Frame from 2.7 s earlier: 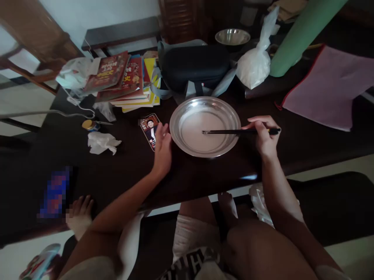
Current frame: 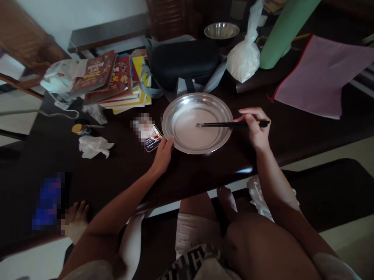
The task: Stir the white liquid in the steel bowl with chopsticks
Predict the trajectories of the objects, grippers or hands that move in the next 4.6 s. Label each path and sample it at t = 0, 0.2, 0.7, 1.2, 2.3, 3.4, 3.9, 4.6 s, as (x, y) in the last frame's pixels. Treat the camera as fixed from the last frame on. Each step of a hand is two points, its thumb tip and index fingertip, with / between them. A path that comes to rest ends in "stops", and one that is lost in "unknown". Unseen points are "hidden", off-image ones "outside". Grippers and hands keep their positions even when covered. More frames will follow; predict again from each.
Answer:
pair of black chopsticks: (233, 124) (226, 127) (234, 125) (227, 128) (228, 125) (234, 125) (226, 128) (226, 128)
right hand: (246, 116)/(239, 113) (240, 119)/(235, 115) (247, 115)/(238, 113) (240, 120)/(234, 117) (240, 119)/(234, 116) (247, 116)/(239, 114) (239, 120)/(233, 118) (239, 120)/(233, 118)

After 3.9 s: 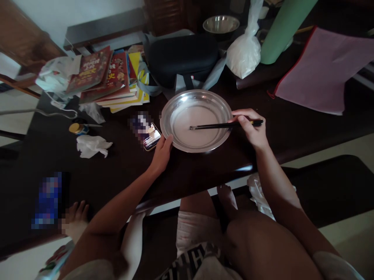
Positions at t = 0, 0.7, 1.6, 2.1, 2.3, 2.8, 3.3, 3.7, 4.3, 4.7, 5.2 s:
pair of black chopsticks: (226, 125) (226, 125) (230, 126) (231, 122) (227, 126) (233, 123) (227, 126) (229, 122) (227, 124) (231, 122) (228, 126)
right hand: (239, 117)/(233, 115) (240, 118)/(233, 115) (243, 115)/(235, 114) (244, 115)/(236, 113) (241, 116)/(233, 115) (246, 113)/(237, 112) (241, 117)/(234, 115) (242, 115)/(235, 113) (241, 117)/(233, 115) (244, 115)/(236, 112) (242, 116)/(234, 114)

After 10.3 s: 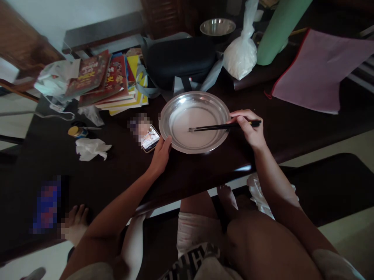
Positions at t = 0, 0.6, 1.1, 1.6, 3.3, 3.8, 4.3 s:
left hand: (170, 136)/(176, 132) (169, 138)/(176, 135) (169, 145)/(173, 132) (170, 142)/(165, 124) (173, 138)/(157, 121) unknown

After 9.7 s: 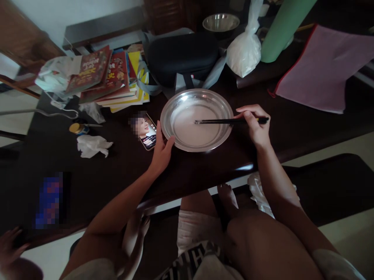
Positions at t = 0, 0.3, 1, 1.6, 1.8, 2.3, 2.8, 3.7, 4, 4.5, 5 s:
pair of black chopsticks: (232, 121) (230, 121) (233, 121) (229, 120) (225, 125) (231, 122) (224, 124) (228, 125) (230, 126) (229, 122) (226, 126)

